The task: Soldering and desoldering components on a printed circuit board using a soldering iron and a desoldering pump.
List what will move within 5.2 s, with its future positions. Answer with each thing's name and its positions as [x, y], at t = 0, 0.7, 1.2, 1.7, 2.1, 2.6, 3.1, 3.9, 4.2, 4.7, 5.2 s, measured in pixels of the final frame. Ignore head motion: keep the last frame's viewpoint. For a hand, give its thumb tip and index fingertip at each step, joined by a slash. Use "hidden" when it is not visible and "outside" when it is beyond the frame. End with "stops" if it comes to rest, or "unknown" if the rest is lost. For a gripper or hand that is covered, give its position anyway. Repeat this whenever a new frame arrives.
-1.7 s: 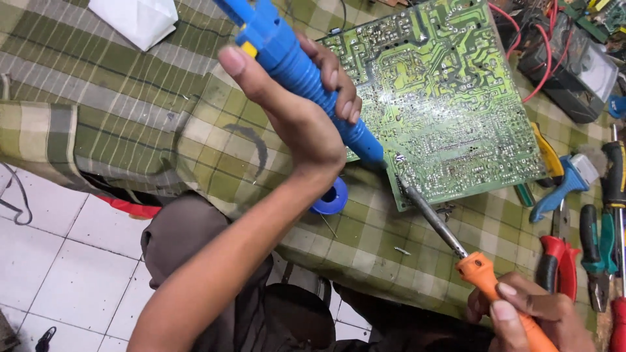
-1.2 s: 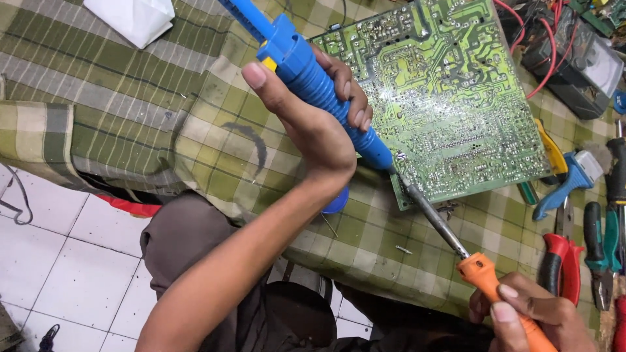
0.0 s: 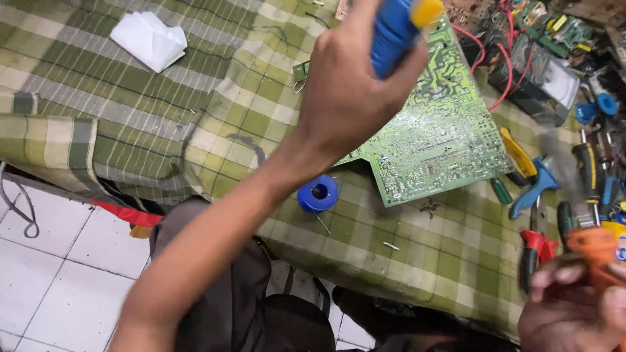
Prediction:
blue desoldering pump: [391, 37] [389, 278] [365, 261] [374, 51] [301, 54] [300, 74] [284, 70] [272, 51] [302, 63] [317, 77] [318, 80]
orange-handled soldering iron: [592, 242] [602, 259] [527, 252] [601, 247] [486, 233] [431, 185] [412, 184] [493, 225] [487, 268] [473, 266] [462, 265]
left hand: [427, 43]/[410, 26] [382, 247]/[375, 267] [429, 269]/[405, 282] [382, 4]/[410, 16] [251, 13]/[318, 44] [242, 48]/[320, 66] [222, 45]/[299, 60] [219, 33]/[291, 45] [264, 45]/[314, 58] [285, 58]/[328, 74] [290, 60]/[331, 80]
right hand: [619, 295]/[587, 270] outside/[623, 324] [547, 309]/[533, 302] [610, 296]/[581, 286] [512, 274]/[512, 250] [394, 235]/[414, 222] [391, 224]/[393, 212] [514, 268]/[519, 247] [518, 273]/[487, 296] [499, 276]/[470, 304] [483, 283]/[474, 294]

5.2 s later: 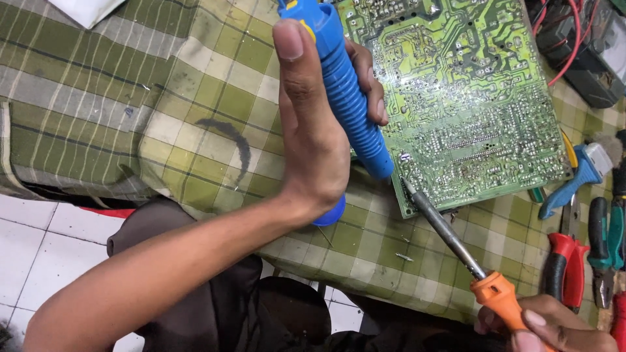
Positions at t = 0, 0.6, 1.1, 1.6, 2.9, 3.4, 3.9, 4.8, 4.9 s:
blue desoldering pump: [337, 73] [325, 77] [302, 69] [296, 72] [279, 148] [317, 110] [493, 304] outside outside
orange-handled soldering iron: [492, 288] [496, 292] [491, 293] [485, 294] [504, 314] [549, 299] [580, 301] outside outside
left hand: [283, 38]/[357, 66] [264, 39]/[347, 77] [228, 30]/[320, 42] [217, 41]/[326, 68] [222, 182]/[318, 133] [330, 113]/[354, 91] [462, 266]/[474, 274] outside outside

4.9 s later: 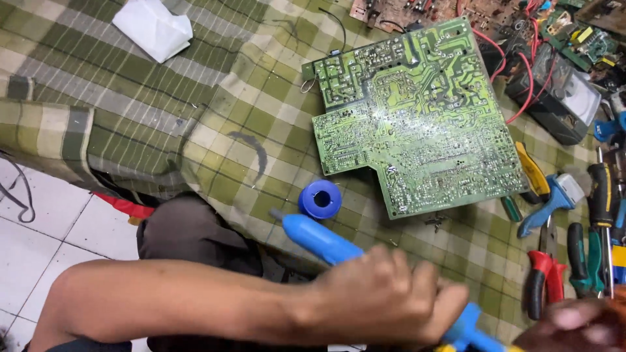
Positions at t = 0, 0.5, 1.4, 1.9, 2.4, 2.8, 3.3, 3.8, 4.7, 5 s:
blue desoldering pump: [406, 293] [374, 62] [331, 83] [334, 84] [323, 79] [322, 77] [330, 80] [331, 85] [336, 36] [411, 240]
orange-handled soldering iron: [618, 313] [532, 287] [481, 300] [475, 302] [459, 278] [466, 269] [464, 272] [460, 275] [598, 295] outside
left hand: [449, 285]/[426, 291] [362, 50]/[397, 52] [306, 62]/[349, 85] [309, 68]/[353, 85] [294, 59]/[343, 82] [285, 55]/[339, 78] [282, 60]/[349, 82] [287, 65]/[346, 81] [386, 24]/[369, 31] [371, 222]/[376, 218]
right hand: [610, 333]/[578, 325] [553, 306]/[525, 316] [507, 323]/[490, 324] [500, 329]/[489, 320] [482, 306]/[480, 302] [490, 294]/[490, 298] [492, 295]/[491, 308] [485, 300]/[483, 305] outside outside

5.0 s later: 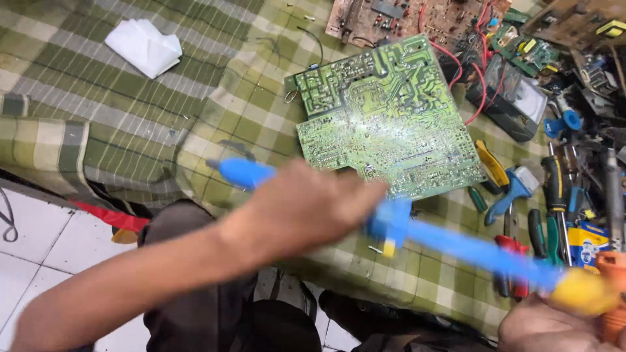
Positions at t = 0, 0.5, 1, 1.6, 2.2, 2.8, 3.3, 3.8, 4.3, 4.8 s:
blue desoldering pump: [386, 217] [361, 270] [349, 275] [393, 259] [357, 81] [320, 88] [316, 93] [313, 96] [314, 98] [386, 145]
orange-handled soldering iron: [613, 266] [550, 257] [505, 254] [560, 253] [504, 232] [448, 211] [451, 205] [451, 209] [522, 218] [560, 250]
left hand: [353, 206]/[357, 201] [367, 244]/[348, 262] [371, 256]/[354, 276] [438, 260]/[411, 269] [396, 45]/[377, 90] [334, 41]/[331, 88] [321, 47]/[327, 88] [316, 47]/[323, 87] [334, 96]/[348, 119] [416, 155]/[401, 162]
right hand: outside/[595, 291] [602, 325]/[568, 299] [520, 308]/[515, 300] [570, 311]/[541, 288] [456, 270]/[498, 271] [390, 238]/[438, 249] [398, 230]/[441, 243] [399, 231]/[439, 245] [488, 253]/[516, 257] [534, 278]/[552, 284]

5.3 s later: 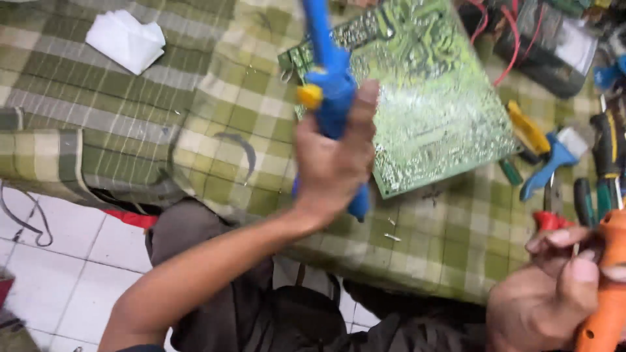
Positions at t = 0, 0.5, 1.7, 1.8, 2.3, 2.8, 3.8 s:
blue desoldering pump: [335, 103] [309, 59] [281, 40] [247, 8] [298, 28] [295, 38] [290, 50]
orange-handled soldering iron: [616, 230] hidden outside outside [475, 239] [458, 233] [436, 238]
left hand: [376, 90]/[359, 134] [329, 79]/[311, 67] [334, 47]/[302, 23] outside outside/[319, 24] [249, 3]/[313, 35] [244, 20]/[309, 40]
right hand: [587, 260]/[583, 234] outside [604, 119]/[615, 76] outside/[618, 135] [514, 280]/[508, 262] [492, 268]/[486, 253] [456, 266]/[459, 272]

